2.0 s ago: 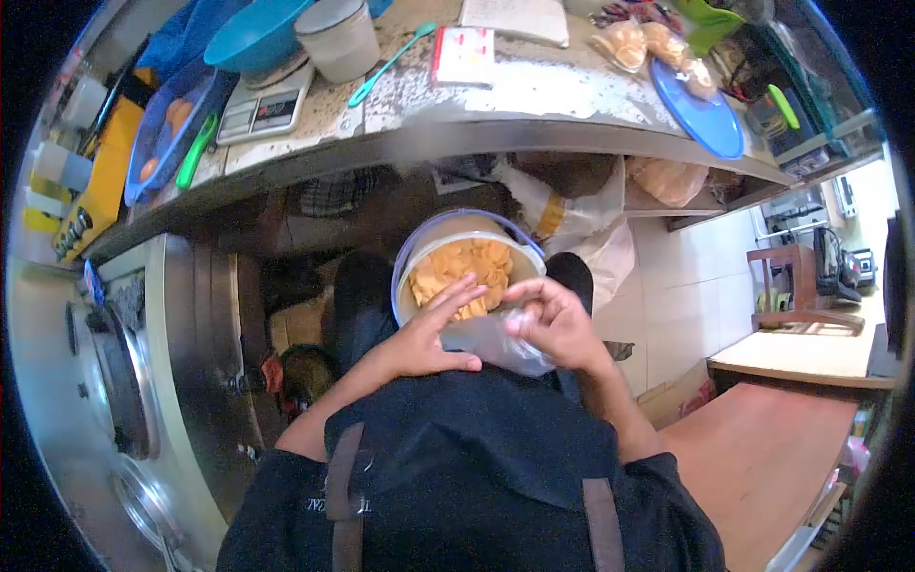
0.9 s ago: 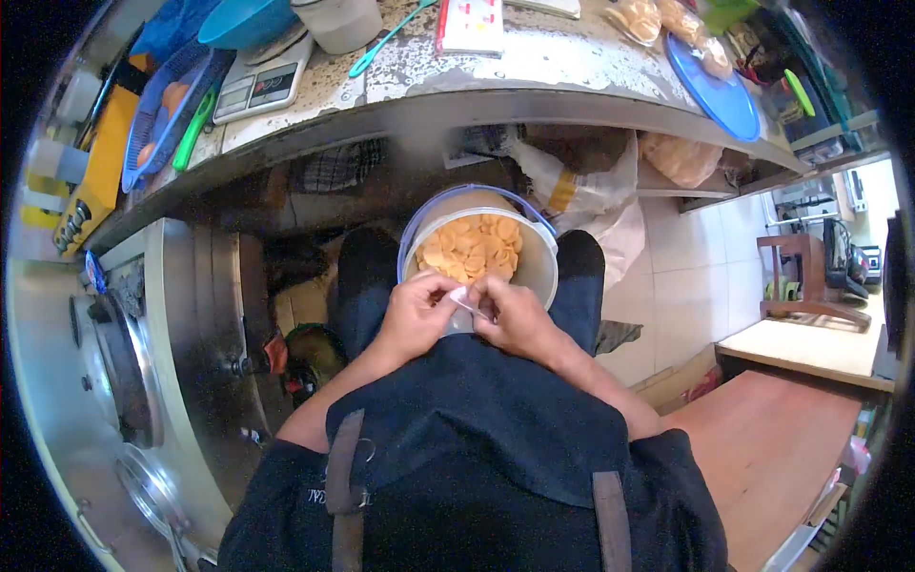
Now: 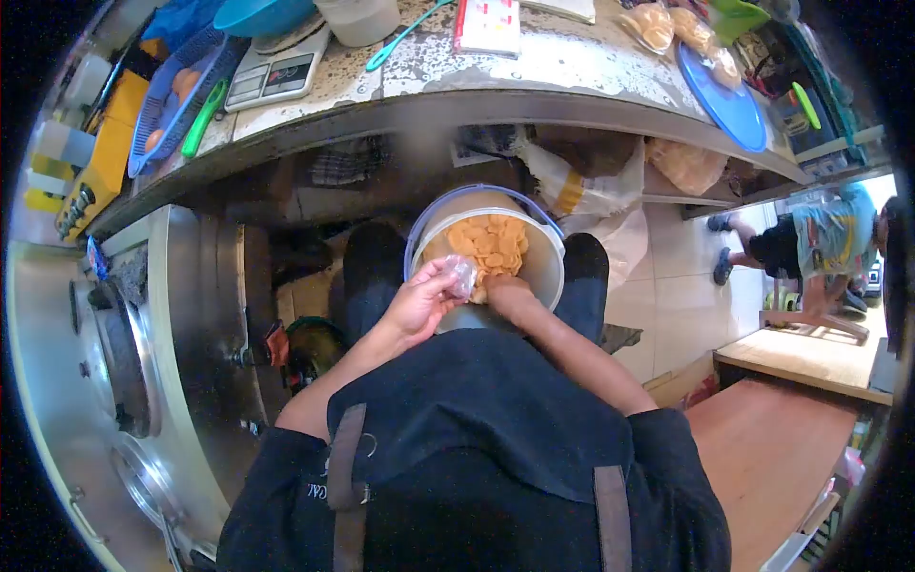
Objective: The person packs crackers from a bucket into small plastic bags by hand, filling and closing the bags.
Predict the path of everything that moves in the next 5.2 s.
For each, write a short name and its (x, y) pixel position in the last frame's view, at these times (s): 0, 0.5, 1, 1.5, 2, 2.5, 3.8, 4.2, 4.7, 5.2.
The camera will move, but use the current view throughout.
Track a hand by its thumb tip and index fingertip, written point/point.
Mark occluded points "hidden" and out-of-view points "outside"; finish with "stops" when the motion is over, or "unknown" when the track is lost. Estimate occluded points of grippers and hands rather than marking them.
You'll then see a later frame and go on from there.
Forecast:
small clear plastic bag: (457, 276) (474, 267) (475, 277) (486, 284) (483, 295) (483, 297) (483, 295) (475, 295) (470, 308) (454, 291)
left hand: (453, 268)/(462, 257) (475, 266)/(477, 248) (474, 265)/(475, 252) (490, 272)/(493, 256) (499, 285)/(502, 275) (503, 284)/(499, 269) (500, 293)/(500, 276) (493, 279)/(489, 270) (485, 278)/(497, 272) (471, 276)/(479, 260)
right hand: (490, 291)/(491, 284) (509, 276)/(503, 269) (498, 272)/(496, 270) (506, 287)/(508, 270) (521, 310)/(520, 304) (522, 314)/(527, 306) (514, 308)/(513, 298) (507, 313)/(508, 293) (485, 315)/(489, 294) (468, 298)/(477, 273)

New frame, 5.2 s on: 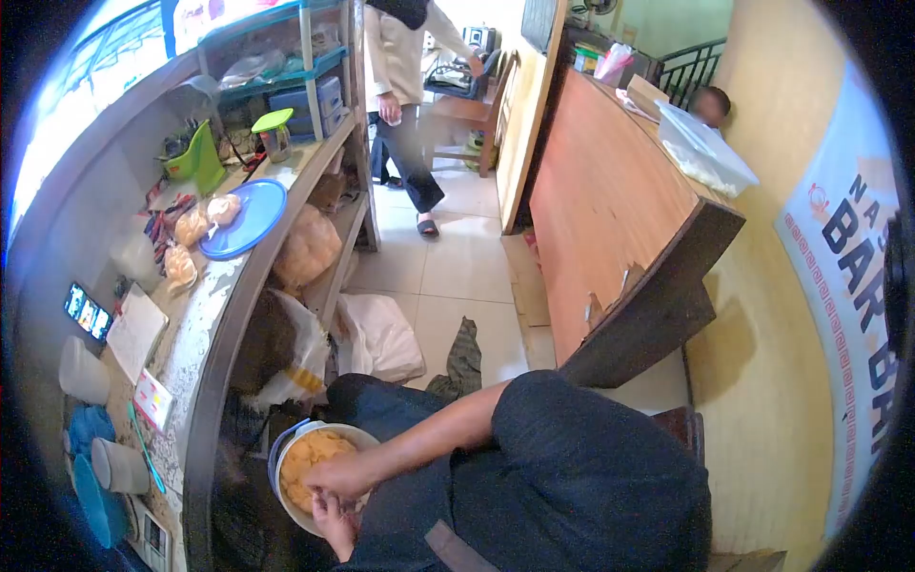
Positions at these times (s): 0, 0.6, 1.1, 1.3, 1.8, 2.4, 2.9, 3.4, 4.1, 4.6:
small clear plastic bag: (340, 503) (335, 502) (331, 501) (328, 500) (331, 513) (315, 509) (310, 498) (311, 498) (307, 501) (320, 511)
handful of pale crackers: hidden hidden hidden hidden hidden (318, 472) (302, 488) (295, 484) (282, 492) (284, 497)
left hand: (328, 489)/(322, 477) (310, 500)/(306, 493) (327, 501)/(310, 491) (333, 504)/(313, 490) (323, 516)/(313, 518) (297, 510)/(304, 511) (299, 504)/(302, 500) (295, 507)/(299, 496) (293, 510)/(294, 496) (318, 516)/(315, 517)
right hand: (339, 499)/(321, 487) (326, 510)/(304, 503) (335, 496)/(315, 482) (330, 489)/(323, 482) (330, 484)/(313, 471) (325, 483)/(308, 474) (306, 495)/(292, 490) (288, 486)/(283, 481) (277, 488)/(275, 487) (286, 492)/(283, 490)

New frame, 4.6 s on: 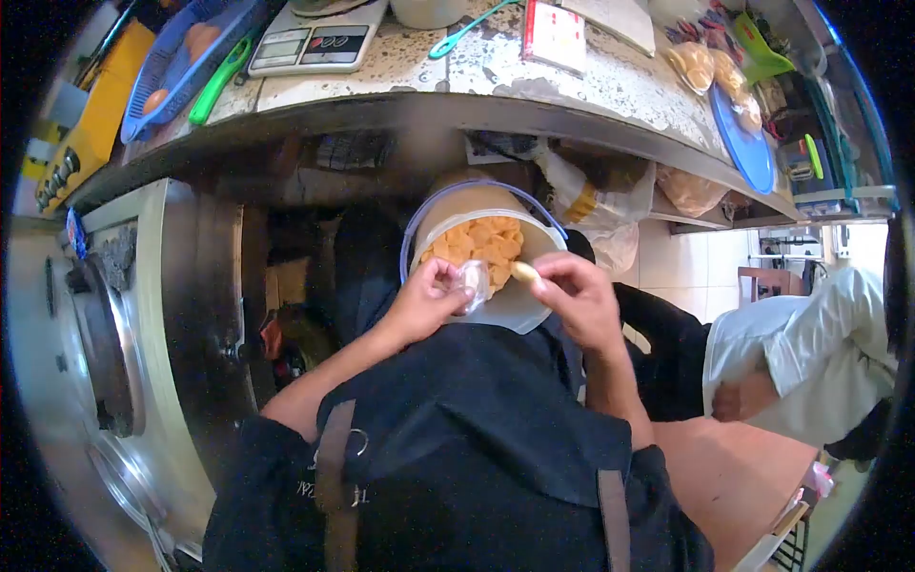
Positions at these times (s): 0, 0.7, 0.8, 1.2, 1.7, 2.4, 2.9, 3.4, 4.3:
small clear plastic bag: (473, 285) (465, 296) (466, 295) (469, 294) (468, 286) (490, 273) (488, 269) (481, 281) (465, 287)
handful of pale crackers: hidden hidden hidden hidden (494, 289) (501, 261) (494, 263) hidden hidden
left hand: (469, 286)/(459, 275) (456, 294)/(450, 285) (456, 292)/(450, 285) (456, 285)/(453, 282) (458, 274)/(457, 277) (472, 249)/(478, 254) (462, 247)/(470, 248) (491, 283)/(480, 268) (458, 260)/(462, 256)
right hand: (536, 280)/(534, 271) (490, 269)/(494, 231) (472, 257)/(485, 208) (463, 273)/(464, 246) (500, 275)/(502, 264) (505, 270)/(506, 244) (522, 261)/(527, 235) (494, 278)/(492, 271) (485, 287)/(485, 275)

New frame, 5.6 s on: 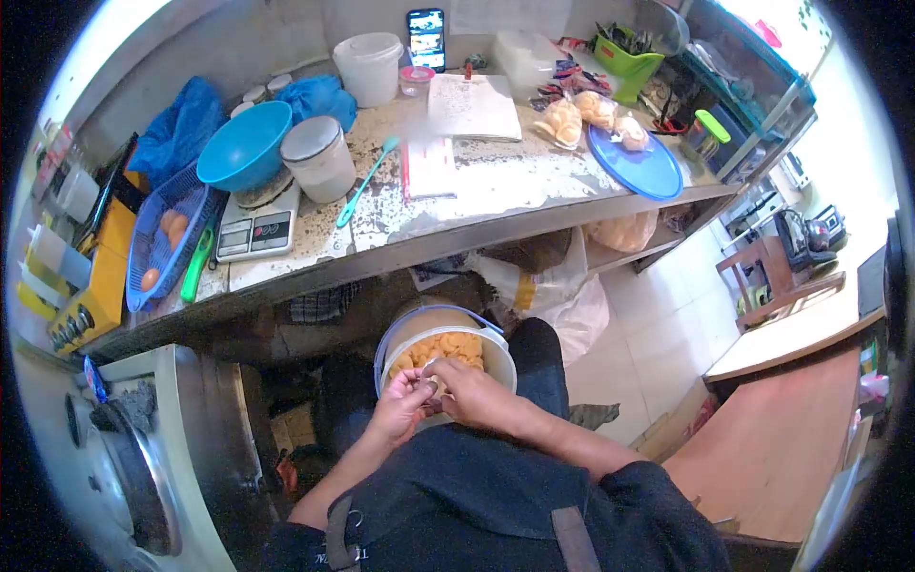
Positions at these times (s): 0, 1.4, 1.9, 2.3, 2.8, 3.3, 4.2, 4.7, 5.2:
small clear plastic bag: (430, 392) (434, 404) (420, 386) (422, 388) (424, 376) (426, 377) (427, 349) (447, 362) (434, 420)
left hand: (429, 379)/(427, 370) (427, 378)/(426, 370) (413, 376)/(405, 388) (412, 379)/(406, 381) (412, 377)/(410, 371) (413, 379)/(410, 375) (384, 325)/(416, 305) (353, 306)/(437, 288) (459, 396)/(469, 386)
right hand: (444, 392)/(429, 371) (464, 403)/(463, 393) (448, 394)/(442, 379) (452, 400)/(449, 392) (459, 369)/(455, 351) (449, 367)/(442, 338) (411, 327)/(411, 312) (413, 329)/(417, 310) (447, 412)/(448, 405)

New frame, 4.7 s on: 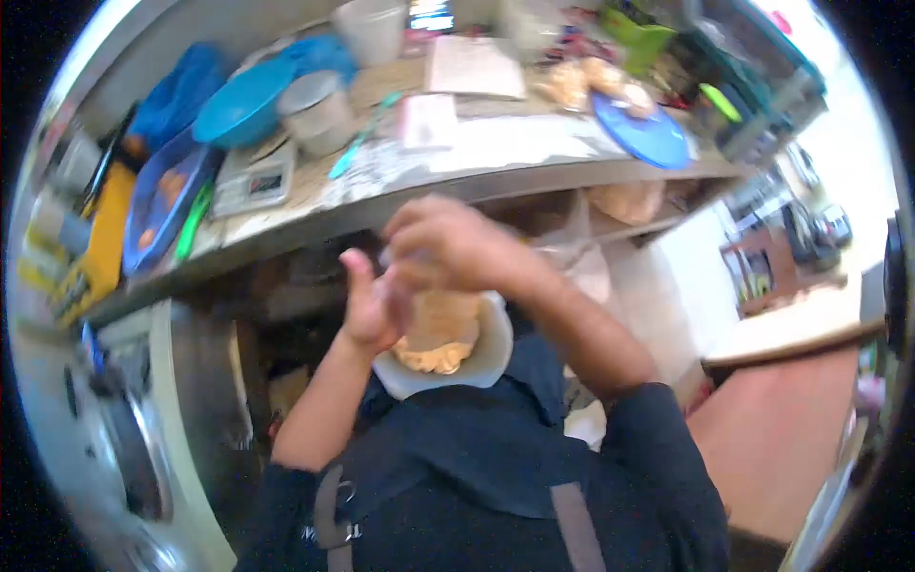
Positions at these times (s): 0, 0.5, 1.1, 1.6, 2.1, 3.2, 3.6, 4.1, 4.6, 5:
small clear plastic bag: (436, 312) (424, 376) (427, 328) (430, 348) (431, 342) (440, 355) (434, 344) (420, 347) (425, 341) (417, 324)
left hand: (342, 250)/(431, 237) (451, 353)/(462, 344) (407, 324)/(403, 327) (405, 334)/(403, 337) (413, 328)/(410, 331) (427, 339)/(426, 343) (427, 336)/(426, 339) (409, 330)/(410, 335) (437, 328)/(439, 297) (409, 280)/(429, 269)
right hand: (403, 274)/(407, 256) (437, 369)/(439, 361) (458, 353)/(458, 338) (444, 364)/(443, 350) (471, 345)/(468, 327) (441, 349)/(437, 328) (444, 343)/(432, 317) (447, 352)/(440, 335) (409, 302)/(400, 289) (403, 242)/(408, 235)

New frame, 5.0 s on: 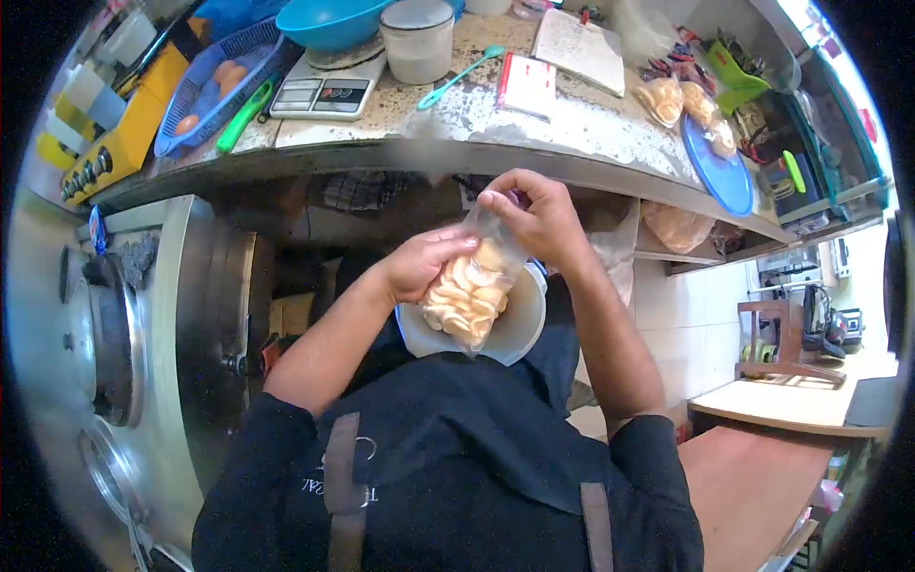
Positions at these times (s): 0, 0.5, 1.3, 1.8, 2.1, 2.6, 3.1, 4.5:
small clear plastic bag: (470, 286) (465, 293) (464, 287) (453, 309) (453, 315) (443, 319) (423, 301) (443, 239)
left hand: (474, 238)/(496, 232) (486, 257)/(506, 251) (479, 269)/(491, 257) (475, 308)/(489, 298) (475, 306)/(490, 303) (457, 324)/(458, 324) (457, 286)/(450, 287) (489, 290)/(487, 246)
right hand: (485, 197)/(491, 192) (487, 201)/(495, 198) (512, 252)/(521, 243) (489, 294)/(494, 261) (485, 322)/(486, 280) (509, 318)/(523, 296) (471, 294)/(494, 211) (484, 259)/(487, 250)

